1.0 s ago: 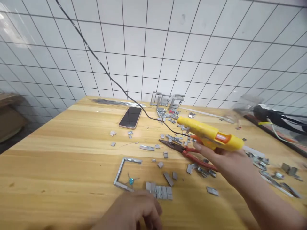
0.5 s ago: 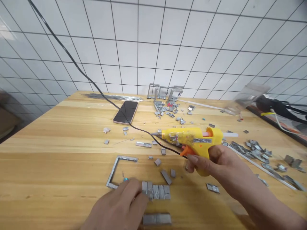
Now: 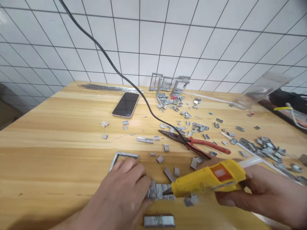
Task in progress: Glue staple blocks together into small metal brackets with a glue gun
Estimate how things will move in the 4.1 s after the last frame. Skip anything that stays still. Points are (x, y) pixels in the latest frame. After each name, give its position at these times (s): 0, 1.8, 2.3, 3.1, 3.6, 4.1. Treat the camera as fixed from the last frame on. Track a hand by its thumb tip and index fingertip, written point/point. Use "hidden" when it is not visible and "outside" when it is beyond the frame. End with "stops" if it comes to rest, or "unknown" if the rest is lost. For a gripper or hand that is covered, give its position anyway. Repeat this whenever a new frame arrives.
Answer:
yellow hot glue gun: (211, 179) hidden hidden (199, 175) (195, 175) hidden
left hand: (147, 192)/(146, 195) (149, 186)/(148, 185) stops

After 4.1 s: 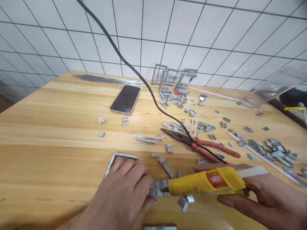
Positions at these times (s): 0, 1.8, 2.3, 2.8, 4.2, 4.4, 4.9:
yellow hot glue gun: hidden (203, 165) (209, 148) (211, 143) (213, 157) (202, 175) (209, 184)
left hand: (149, 190)/(148, 193) (172, 188)/(167, 184) (149, 136)/(150, 142) (144, 118)/(146, 121) (142, 147)/(147, 149) (141, 185)/(144, 189) (152, 195)/(148, 188)

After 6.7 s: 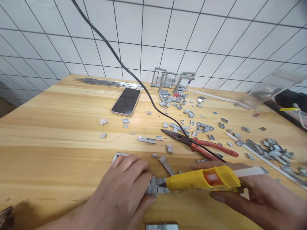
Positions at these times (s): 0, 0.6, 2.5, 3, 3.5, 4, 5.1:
right hand: (211, 194)/(193, 169) (216, 193)/(200, 164) unknown

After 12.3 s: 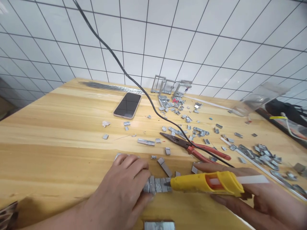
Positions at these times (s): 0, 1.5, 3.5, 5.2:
yellow hot glue gun: (207, 183) (206, 180) (205, 176) (200, 172)
right hand: (213, 194)/(198, 173) (207, 191)/(191, 178) (207, 185)/(205, 183) (199, 183)/(196, 181)

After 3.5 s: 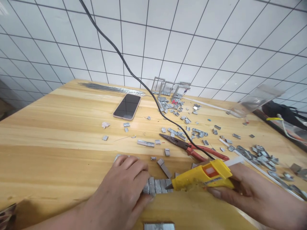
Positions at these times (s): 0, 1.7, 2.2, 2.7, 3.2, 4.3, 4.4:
yellow hot glue gun: (204, 176) (199, 172) (199, 172) (200, 173) stops
right hand: (206, 186)/(204, 184) (198, 184)/(195, 181) (198, 183)/(195, 180) (199, 183)/(199, 182) (201, 185)/(201, 188) (201, 183)/(199, 184) (201, 183)/(200, 185)

